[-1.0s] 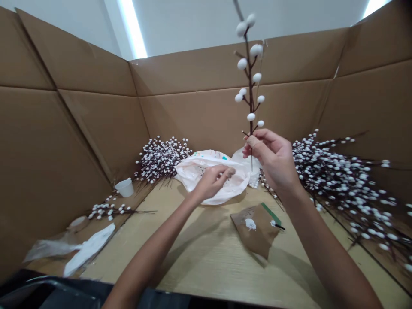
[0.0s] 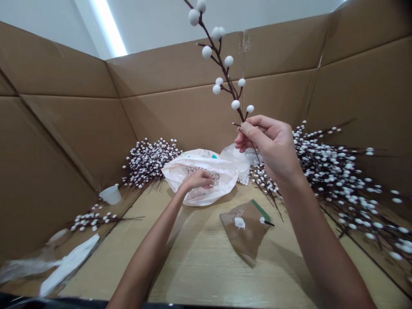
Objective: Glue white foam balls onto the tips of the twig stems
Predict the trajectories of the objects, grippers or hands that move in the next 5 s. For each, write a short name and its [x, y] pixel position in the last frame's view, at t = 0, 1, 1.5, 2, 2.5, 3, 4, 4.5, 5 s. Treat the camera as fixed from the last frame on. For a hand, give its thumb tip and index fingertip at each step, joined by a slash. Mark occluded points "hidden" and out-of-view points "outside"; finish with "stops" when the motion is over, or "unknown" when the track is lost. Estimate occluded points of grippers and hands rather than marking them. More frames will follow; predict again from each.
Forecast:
brown twig stem with white balls: [228, 77] [184, 88] [177, 99] [180, 100] [178, 103] [182, 106] [180, 109] stops
white foam ball: hidden [200, 149] [204, 148] [207, 148] [208, 148] stops
left hand: [213, 183]/[213, 185] [198, 145]/[203, 147] [201, 146]/[205, 144] [202, 147]/[202, 144] [204, 148]/[204, 145] [208, 149]/[208, 148] [205, 149]/[208, 149] [208, 151]/[208, 148] [207, 152]/[206, 148]
right hand: [241, 125]/[241, 133] [214, 147]/[216, 150] [216, 149]/[217, 153] [215, 149]/[218, 154] [213, 150]/[217, 154] [214, 150]/[217, 154] [213, 151]/[215, 154] stops

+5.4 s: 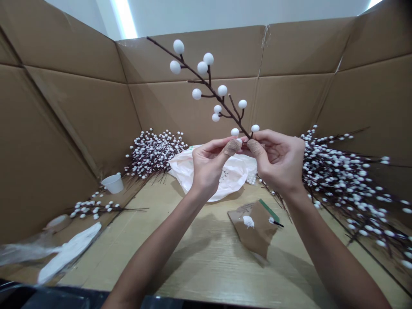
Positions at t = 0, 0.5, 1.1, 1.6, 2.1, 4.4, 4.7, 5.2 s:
brown twig stem with white balls: [214, 91] [214, 92] [215, 91] [213, 86] [205, 121] [206, 129] [214, 139] [217, 140]
white foam ball: [239, 142] [240, 144] hidden hidden [217, 151] hidden hidden hidden
left hand: [240, 143]/[237, 139] [245, 145]/[240, 142] [239, 141]/[235, 140] [238, 142]/[235, 141] [209, 128]/[212, 127] [222, 150]/[220, 152] [230, 155]/[229, 153] [234, 158]/[230, 155]
right hand: [246, 143]/[244, 145] [247, 143]/[243, 145] [244, 144]/[241, 146] [240, 144]/[239, 146] [223, 155]/[223, 157] [201, 180]/[203, 175] [228, 148]/[224, 148] [250, 132]/[244, 135]

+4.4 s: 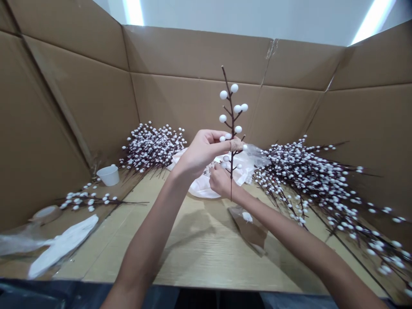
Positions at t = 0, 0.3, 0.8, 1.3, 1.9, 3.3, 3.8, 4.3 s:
brown twig stem with white balls: [232, 127] [239, 137] [244, 137] [249, 144] [247, 143] [241, 142] hidden hidden
white foam ball: hidden hidden [267, 137] [266, 144] [261, 146] [251, 146] hidden hidden
left hand: [246, 147]/[242, 149] [254, 152]/[250, 151] [259, 155]/[253, 152] [266, 161]/[253, 163] [264, 161]/[251, 163] [261, 156]/[248, 159] unknown
right hand: [208, 176]/[209, 172] [243, 147]/[238, 146] [273, 134]/[266, 136] [272, 141]/[263, 141] [264, 147]/[259, 143] [252, 146]/[251, 144] [275, 133]/[272, 131] [271, 136]/[266, 133]

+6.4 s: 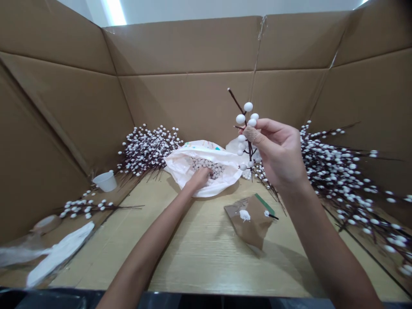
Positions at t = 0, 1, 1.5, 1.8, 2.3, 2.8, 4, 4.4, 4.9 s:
brown twig stem with white balls: [247, 130] [246, 136] [245, 135] [248, 134] [246, 137] stops
white foam ball: hidden hidden [229, 140] [227, 133] [227, 132] [228, 133] [226, 134] hidden hidden
left hand: [208, 177]/[214, 176] [210, 173]/[214, 172] [227, 141]/[231, 136] [224, 134]/[228, 129] [223, 132]/[229, 130] [224, 132]/[229, 130] [226, 128]/[228, 133] [230, 131]/[231, 130] [231, 134]/[232, 130]
right hand: [242, 129]/[245, 130] [239, 131]/[240, 134] [240, 131]/[240, 131] [242, 132]/[244, 131] [239, 135]/[246, 139] [238, 135]/[246, 142] stops

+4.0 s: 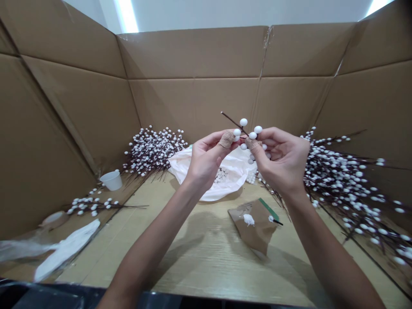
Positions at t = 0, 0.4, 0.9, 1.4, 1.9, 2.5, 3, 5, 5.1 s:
brown twig stem with white balls: [251, 142] [252, 142] [253, 142] [253, 143] [250, 145] [237, 147] [231, 151] [190, 176] [190, 177]
left hand: [236, 132]/[237, 136] [240, 134]/[240, 134] [241, 137]/[241, 134] [245, 138]/[243, 136] [234, 131]/[237, 130] [223, 125]/[224, 126] [221, 124]/[221, 127] [215, 141]/[217, 145] [217, 145]/[218, 148]
right hand: [245, 142]/[249, 143] [246, 140]/[250, 142] [247, 141]/[251, 145] [248, 142]/[252, 145] [242, 140]/[246, 141] [233, 151]/[234, 152] [228, 153]/[225, 150] [202, 181]/[205, 179] [208, 172]/[209, 165]

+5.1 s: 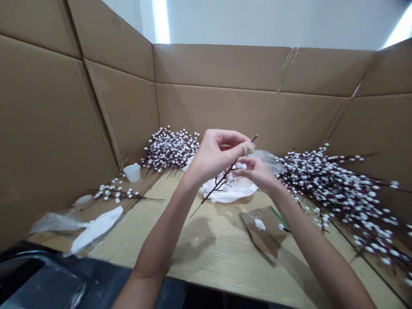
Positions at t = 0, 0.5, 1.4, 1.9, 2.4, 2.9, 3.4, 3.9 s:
brown twig stem with white balls: [227, 173] [238, 176] [251, 178] [249, 180] [246, 180] [247, 179] [248, 179] [236, 170]
white foam ball: hidden [275, 147] [287, 149] [284, 150] [276, 151] [274, 151] [273, 149] [253, 132]
left hand: [254, 149]/[254, 151] [268, 158]/[266, 159] [278, 164]/[275, 164] [276, 162]/[275, 164] [270, 160]/[272, 164] [270, 159]/[273, 164] [274, 157]/[273, 161] [254, 140]/[253, 143]
right hand: [231, 173]/[230, 167] [274, 155]/[280, 147] [291, 148]/[287, 146] [287, 148]/[283, 147] [278, 149]/[276, 149] [275, 151]/[274, 150] [275, 150]/[274, 149] [261, 165]/[248, 146]

